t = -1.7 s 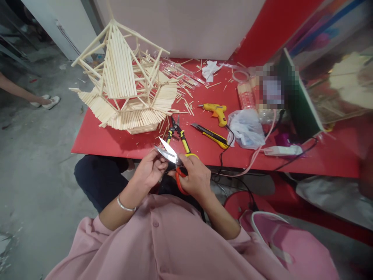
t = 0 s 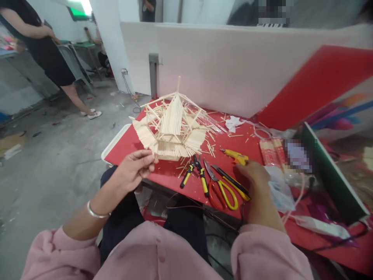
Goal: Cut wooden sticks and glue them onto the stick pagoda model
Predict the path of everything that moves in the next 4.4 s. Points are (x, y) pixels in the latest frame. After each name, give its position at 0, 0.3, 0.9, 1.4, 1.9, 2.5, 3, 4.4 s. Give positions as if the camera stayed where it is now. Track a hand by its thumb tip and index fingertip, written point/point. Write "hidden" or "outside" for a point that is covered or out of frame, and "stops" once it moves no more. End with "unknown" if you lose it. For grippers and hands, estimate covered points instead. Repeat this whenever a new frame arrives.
yellow hot glue gun: (238, 157) (283, 151) (231, 130) (209, 123) (205, 113) (194, 111) (190, 110) (188, 111)
short trimmed wooden stick: (155, 155) (150, 131) (160, 128) (160, 126) (161, 125) stops
left hand: (157, 158)/(153, 156) (150, 139)/(148, 132) (162, 135)/(156, 129) (164, 133)/(158, 128) (163, 134)/(160, 130) stops
right hand: (236, 162)/(241, 163) (268, 162)/(274, 163) (230, 153)/(230, 150) (209, 143)/(216, 143) (192, 130)/(214, 115) (193, 124)/(208, 107) (194, 124)/(204, 104) (196, 124)/(202, 106)

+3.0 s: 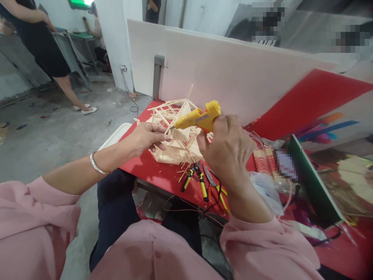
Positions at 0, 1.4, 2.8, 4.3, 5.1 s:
yellow hot glue gun: (201, 117) (200, 118) (199, 123) stops
right hand: (203, 131)/(213, 112) (205, 131)/(212, 114) (206, 134)/(212, 118) (207, 141)/(211, 123) (207, 138)/(211, 120)

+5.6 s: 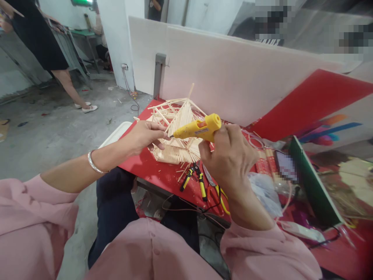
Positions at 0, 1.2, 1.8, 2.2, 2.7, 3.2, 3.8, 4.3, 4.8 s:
yellow hot glue gun: (200, 128) (207, 122) (206, 124) (206, 124) (204, 122) (206, 123) (204, 124) (204, 123) (205, 120)
left hand: (168, 137)/(168, 136) (168, 132)/(168, 135) (169, 134)/(166, 132) (169, 134)/(166, 132) (169, 136)/(166, 132) (166, 135)/(166, 131) stops
right hand: (209, 140)/(213, 123) (208, 132)/(218, 119) (206, 134)/(217, 120) (207, 135)/(217, 121) (205, 134)/(215, 120) (206, 135)/(215, 121) (205, 135)/(215, 122) (205, 135)/(215, 122) (196, 132)/(213, 121)

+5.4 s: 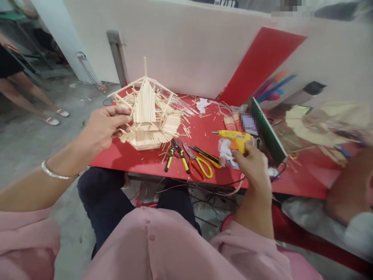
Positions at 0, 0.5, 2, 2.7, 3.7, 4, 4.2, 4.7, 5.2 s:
yellow hot glue gun: (235, 138) (208, 134) stops
left hand: (133, 119)/(130, 114) (131, 119)/(129, 114) (133, 119)/(131, 116) (133, 118)/(130, 116) (130, 119)/(131, 116) (127, 122)/(129, 116) (127, 120)/(128, 116) (127, 121)/(128, 116) (115, 124)/(116, 120)
right hand: (233, 149)/(239, 154) (209, 138)/(212, 140) (155, 126)/(149, 114) (159, 132)/(153, 122) (160, 135)/(156, 127) (161, 135)/(156, 127) (161, 135)/(156, 127) (161, 136)/(156, 128) (163, 138)/(157, 131)

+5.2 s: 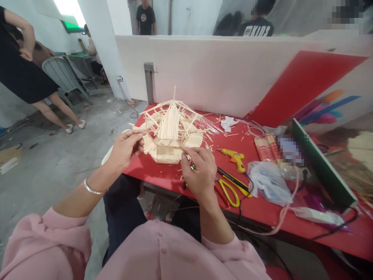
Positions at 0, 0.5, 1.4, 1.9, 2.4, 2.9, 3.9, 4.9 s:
left hand: (143, 137)/(144, 134) (159, 171)/(165, 178) (196, 175)/(200, 174) (191, 180)/(193, 182) (177, 177)/(177, 177) (175, 177)/(176, 176) (196, 176)/(198, 175) (216, 164)/(215, 164)
right hand: (184, 155)/(179, 147) (209, 178)/(200, 173) (218, 142)/(215, 142) (210, 155)/(209, 155) (194, 159)/(191, 157) (186, 169)/(184, 168) (202, 174)/(196, 173) (222, 137)/(223, 138)

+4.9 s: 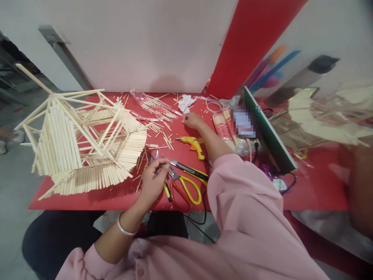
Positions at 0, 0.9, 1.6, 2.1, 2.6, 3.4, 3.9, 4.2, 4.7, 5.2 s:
thin wooden stick: hidden hidden hidden hidden hidden (145, 194) (136, 194) (133, 195) (134, 191) (136, 190)
left hand: (170, 165)/(170, 163) (165, 192)/(163, 187) (150, 195)/(144, 191) (151, 173)/(149, 168) (154, 174)/(153, 174) (152, 206)/(149, 202) (140, 207)/(139, 201) (132, 206)/(134, 204) (132, 202)/(134, 195) (137, 200)/(139, 197)
right hand: (182, 121)/(184, 122) (169, 186)/(163, 175) (166, 194)/(162, 187) (192, 132)/(189, 130) (181, 119)/(184, 121) (162, 207)/(160, 188) (179, 188)/(176, 179) (179, 184)/(179, 176) (162, 185)/(162, 175) (185, 191)/(183, 174)

